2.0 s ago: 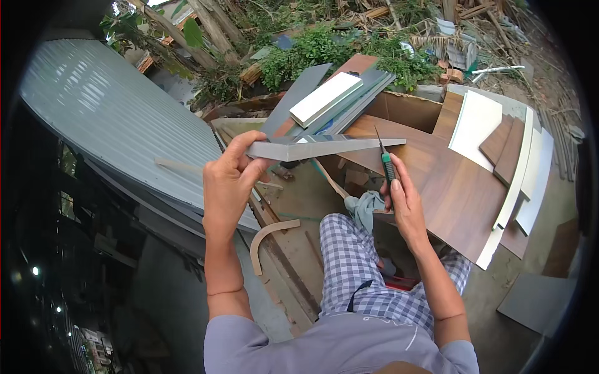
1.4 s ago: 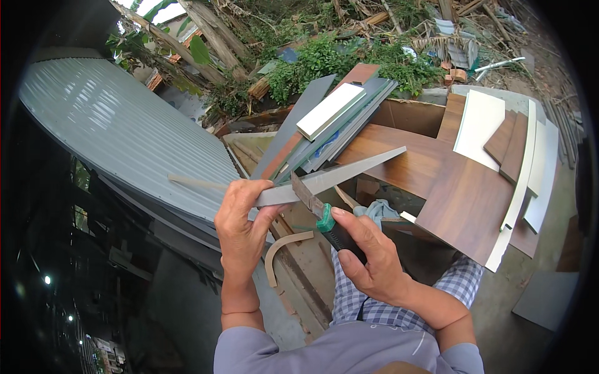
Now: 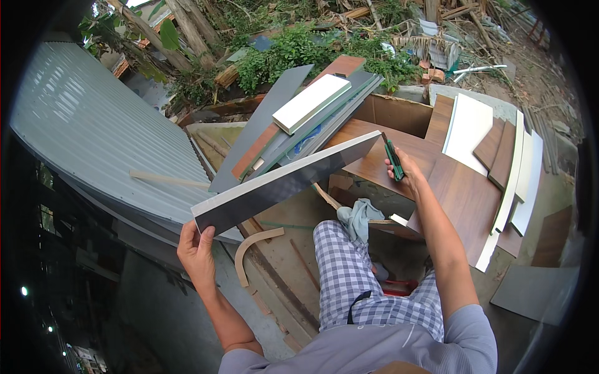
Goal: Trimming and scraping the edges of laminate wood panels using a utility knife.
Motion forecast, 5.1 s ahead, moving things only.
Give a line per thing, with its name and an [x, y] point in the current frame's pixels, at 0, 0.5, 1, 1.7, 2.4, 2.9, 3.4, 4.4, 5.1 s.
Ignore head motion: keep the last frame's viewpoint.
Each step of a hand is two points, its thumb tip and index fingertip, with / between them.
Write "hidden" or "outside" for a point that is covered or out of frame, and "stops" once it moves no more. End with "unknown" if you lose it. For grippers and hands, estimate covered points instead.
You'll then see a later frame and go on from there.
green and black utility knife: [392, 156] [375, 191] [372, 229] [412, 257] [477, 284] [486, 276] [465, 277] [425, 274] [424, 273]
dark grey rectangular panel: [292, 180] [296, 192] [325, 224] [330, 212] [468, 175] [467, 172] [472, 176] stops
short white panel with green edges: [312, 102] [312, 102] [312, 102] [312, 102] [312, 102] [312, 102] [312, 102] [309, 97] [342, 137]
left hand: [213, 226]/[206, 219] [221, 230]/[218, 222] [312, 247]/[311, 241] [312, 243]/[305, 236] [458, 144]/[456, 144] [462, 151]/[452, 143] [383, 148]/[373, 141] [283, 105]/[282, 107] [303, 137]/[303, 129]
right hand: [396, 147]/[389, 149] [379, 181]/[373, 190] [379, 218]/[370, 213] [421, 255]/[410, 244] [488, 290]/[477, 270] [496, 280]/[485, 265] [476, 279]/[466, 266] [433, 273]/[425, 263] [434, 277]/[426, 261]

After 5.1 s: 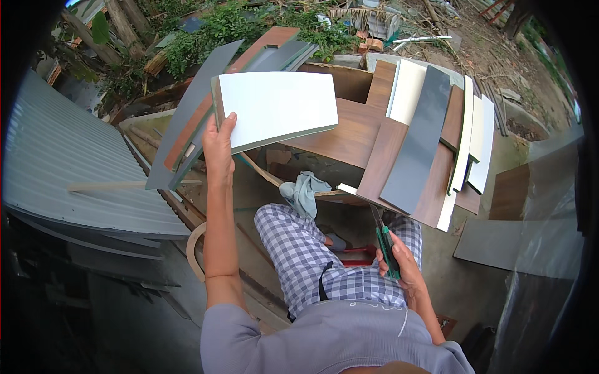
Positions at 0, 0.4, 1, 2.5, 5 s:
green and black utility knife: [385, 241] [382, 238] [347, 191] [365, 122] [405, 164]
short white panel with green edges: [276, 108] [288, 132] [313, 158] [305, 161] [288, 155]
left hand: [232, 113]/[232, 106] [255, 142]/[252, 131] [291, 185]/[285, 170] [275, 195]/[271, 185] [255, 154]/[251, 140]
right hand: [396, 244]/[384, 229] [392, 244]/[381, 226] [367, 209]/[362, 179] [372, 130]/[372, 119] [409, 180]/[412, 160]

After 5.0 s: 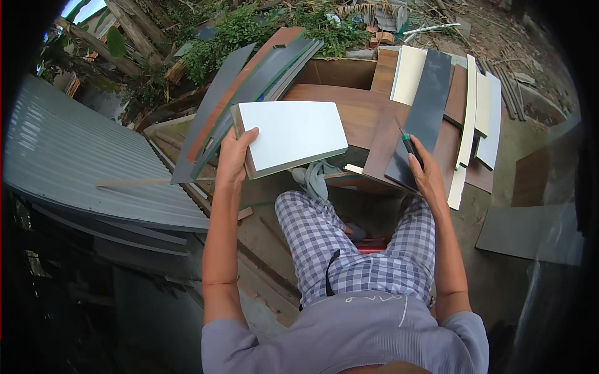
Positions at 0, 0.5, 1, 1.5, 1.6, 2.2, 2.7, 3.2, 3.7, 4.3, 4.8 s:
green and black utility knife: [408, 141] [403, 124] [364, 105] [325, 103] [326, 99] [344, 87] [420, 78] [421, 221] [451, 220] [449, 226] [433, 226]
short white panel with green edges: [290, 136] [321, 88] [321, 85] [326, 84] [324, 82] [331, 84] [341, 88] [346, 67] [439, 118] [431, 131] [430, 130]
left hand: [260, 136]/[259, 126] [323, 66]/[309, 46] [320, 95]/[312, 82] [320, 100]/[315, 102] [320, 100]/[316, 102] [321, 102]/[318, 103] [332, 109]/[328, 109] [324, 101]/[316, 95] [406, 105]/[404, 112] [406, 124]/[399, 124] [413, 129]/[400, 116]
right hand: [414, 156]/[416, 137] [408, 141]/[410, 120] [373, 126]/[371, 98] [340, 123]/[331, 96] [342, 119]/[332, 92] [358, 107]/[353, 78] [418, 93]/[424, 75] [425, 238]/[425, 216] [452, 238]/[454, 215] [450, 243]/[452, 221] [435, 242]/[436, 221]

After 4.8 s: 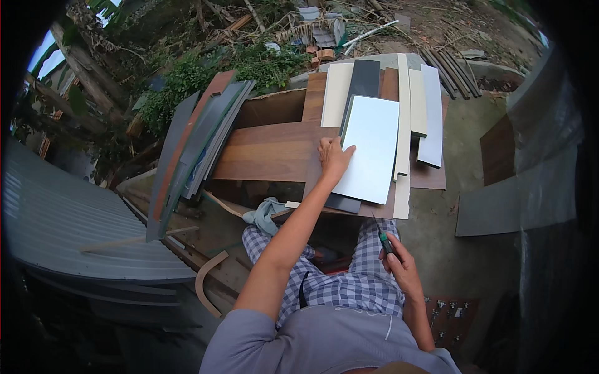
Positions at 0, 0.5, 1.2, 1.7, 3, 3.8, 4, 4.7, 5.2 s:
green and black utility knife: [385, 240] [372, 235] [338, 237] [332, 238] [86, 299] [167, 282] [170, 267] [209, 211] [212, 183]
long notched grey panel with green edges: [196, 145] [196, 145] [202, 147] [189, 164] [157, 219] [168, 228] [168, 231] [171, 229] [168, 212]
left hand: [354, 149]/[341, 140] [210, 185]/[216, 190] [158, 226]/[166, 217] [98, 242]/[111, 234] [66, 325]/[47, 264] [82, 341]/[58, 286] [84, 345]/[62, 294] [87, 350]/[67, 299] [63, 337]/[46, 267]
right hand: [389, 255]/[388, 234] [376, 246]/[375, 226] [340, 248]/[338, 228] [339, 251]/[336, 233] [117, 314]/[90, 280] [211, 297]/[170, 266] [211, 287]/[172, 254] [230, 222]/[216, 199] [245, 197]/[216, 176]

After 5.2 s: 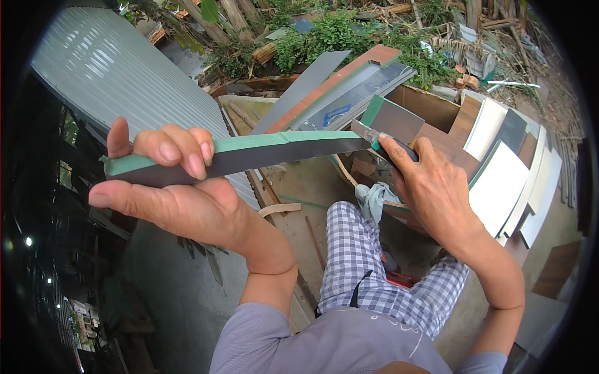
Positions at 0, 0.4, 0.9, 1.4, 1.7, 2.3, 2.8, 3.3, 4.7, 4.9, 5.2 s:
green and black utility knife: [379, 141] [434, 103] [384, 137] [418, 126] [430, 136] [426, 146] [431, 149] [434, 129] [367, 148] [346, 161] [355, 156]
long notched grey panel with green edges: [323, 143] [315, 153] [317, 157] [302, 157] [295, 160] [296, 157] [296, 139] [279, 94] [334, 108] [307, 114] [296, 119]
left hand: [89, 222]/[123, 120] [105, 222]/[132, 146] [122, 222]/[140, 177] [137, 208]/[153, 179] [143, 203]/[158, 179] [144, 196]/[160, 175] [127, 183]/[148, 141] [91, 116]/[138, 65] [59, 127]/[119, 66] [46, 135]/[88, 88] [60, 139]/[92, 102]
right hand: [403, 172]/[389, 137] [446, 124]/[436, 100] [402, 154]/[392, 134] [425, 134]/[422, 125] [430, 128]/[426, 127] [428, 139]/[422, 145] [434, 140]/[430, 149] [435, 131]/[437, 112] [363, 187]/[380, 141] [343, 204]/[363, 151] [354, 190]/[368, 148]

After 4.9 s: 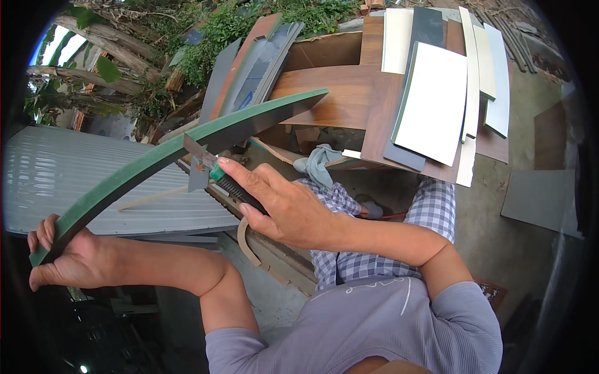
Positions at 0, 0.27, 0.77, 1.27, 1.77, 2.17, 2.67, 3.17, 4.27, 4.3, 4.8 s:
green and black utility knife: [222, 177] [243, 157] [314, 112] [339, 119] [292, 146] [384, 53] [491, 64] [492, 59] [513, 165] [518, 170] [513, 175]
long notched grey panel with green edges: [183, 148] [184, 152] [190, 157] [212, 163] [228, 180] [313, 113] [461, 113] [472, 111] [468, 115] stops
grey panel with blue-printed film: [265, 68] [265, 68] [265, 68] [265, 68] [265, 68] [265, 68] [265, 68] [265, 68] [235, 100] [245, 95] [210, 118]
left hand: [36, 293]/[37, 245] [44, 286]/[46, 246] [62, 269]/[69, 242] [78, 275]/[86, 259] [111, 318]/[110, 303] [213, 267]/[216, 234] [410, 232]/[420, 224] [439, 233]/[441, 228] [234, 127]/[237, 132] [234, 128]/[236, 134] [173, 165]/[175, 161]
right hand: [247, 213]/[229, 159] [262, 187]/[250, 142] [318, 127]/[319, 104] [327, 114]/[329, 116] [285, 123]/[276, 129] [373, 37]/[369, 40] [478, 56]/[474, 59] [485, 61]/[490, 67] [516, 158]/[518, 149] [515, 158]/[517, 148] [514, 161]/[514, 152]

